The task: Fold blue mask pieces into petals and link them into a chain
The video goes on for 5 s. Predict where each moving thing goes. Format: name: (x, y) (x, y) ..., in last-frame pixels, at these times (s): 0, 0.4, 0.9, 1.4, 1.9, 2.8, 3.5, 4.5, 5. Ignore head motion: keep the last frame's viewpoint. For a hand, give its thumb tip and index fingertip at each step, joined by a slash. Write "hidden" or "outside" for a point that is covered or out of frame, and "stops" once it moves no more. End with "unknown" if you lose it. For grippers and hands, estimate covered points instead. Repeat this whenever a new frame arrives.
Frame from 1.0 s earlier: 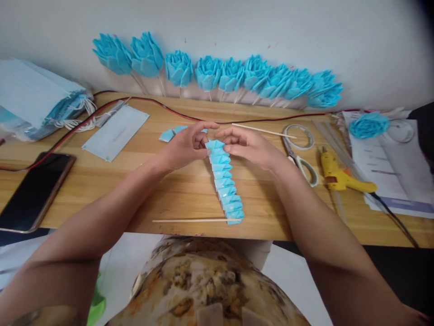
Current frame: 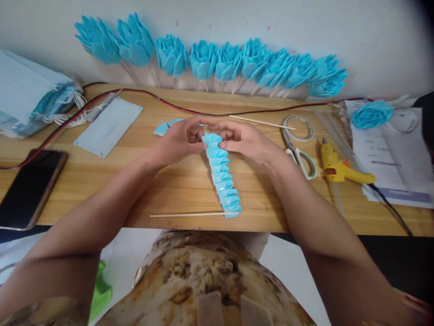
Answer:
blue mask petal piece: hidden hidden (201, 138) (201, 138) (200, 139) (203, 117) (206, 122) (204, 126) (206, 119)
left hand: (212, 151)/(217, 129) (208, 144)/(216, 120) (194, 120)/(199, 106) (186, 102)/(184, 94) (181, 103)/(182, 93) (204, 123)/(200, 126) (204, 116)/(199, 129) (205, 127)/(198, 133) (203, 127)/(203, 130)
right hand: (217, 146)/(207, 130) (222, 143)/(211, 127) (225, 144)/(211, 127) (222, 130)/(217, 125) (200, 134)/(204, 134) (209, 122)/(203, 119) (209, 128)/(212, 131) (210, 128)/(213, 137) (212, 126)/(212, 132)

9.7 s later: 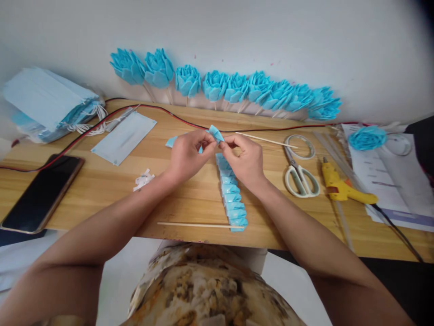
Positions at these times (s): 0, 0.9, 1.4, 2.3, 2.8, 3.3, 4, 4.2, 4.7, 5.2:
blue mask petal piece: (216, 134) (214, 136) (215, 135) (204, 144) (205, 146) (204, 145) (205, 143) (204, 145) (207, 145) (213, 154)
left hand: (212, 144)/(213, 147) (208, 149)/(210, 150) (155, 155)/(156, 157) (200, 156)/(202, 155) (193, 158)/(196, 159) (133, 178)/(140, 178) (142, 173)/(140, 177) (135, 162)/(135, 155) (204, 139)/(202, 145) (211, 147)/(206, 156)
right hand: (222, 144)/(220, 149) (220, 145)/(218, 150) (220, 141)/(219, 145) (208, 155)/(209, 160) (210, 155)/(210, 159) (210, 152)/(210, 156) (212, 150)/(211, 156) (211, 151)/(210, 156) (213, 149)/(211, 155) (217, 151)/(216, 156)

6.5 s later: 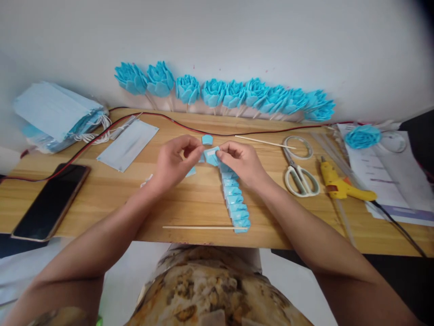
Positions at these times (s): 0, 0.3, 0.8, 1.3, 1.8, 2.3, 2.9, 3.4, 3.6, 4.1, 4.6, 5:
left hand: (204, 148)/(202, 154) (206, 156)/(207, 160) (207, 155)/(208, 156) (207, 156)/(210, 158) (205, 158)/(208, 159) (208, 157)/(209, 160) (208, 147)/(206, 155) (211, 158)/(205, 162) (209, 156)/(205, 162) (208, 156)/(203, 159) (207, 154)/(204, 159) (208, 157)/(207, 161)

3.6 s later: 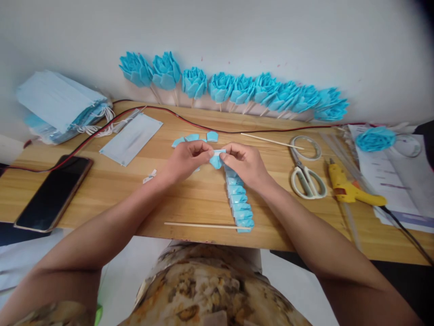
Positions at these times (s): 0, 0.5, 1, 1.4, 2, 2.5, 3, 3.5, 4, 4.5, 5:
blue mask petal piece: (216, 159) (216, 156) (214, 149) (214, 149) (214, 152) (213, 153) (214, 153) (217, 156) (215, 160) (215, 157) (216, 152)
right hand: (220, 156)/(221, 161) (223, 152)/(221, 156) (221, 153)/(217, 154) (218, 155)/(215, 158) (219, 156)/(213, 158) (218, 156)/(213, 158) (219, 155)/(213, 158) (220, 153)/(214, 137) (219, 156)/(211, 142) (220, 154)/(218, 157) (221, 150)/(220, 154)

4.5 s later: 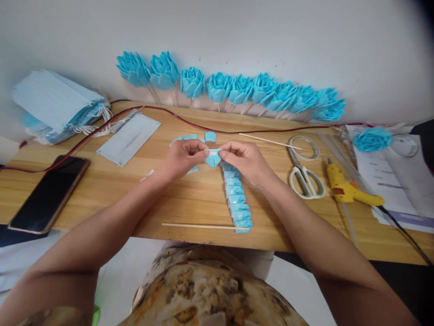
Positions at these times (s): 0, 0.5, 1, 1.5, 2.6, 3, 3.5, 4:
left hand: (210, 153)/(207, 158) (208, 148)/(207, 152) (209, 152)/(209, 153) (210, 153)/(210, 154) (208, 155)/(209, 157) (205, 144)/(206, 146) (213, 153)/(207, 158) (212, 154)/(207, 160)

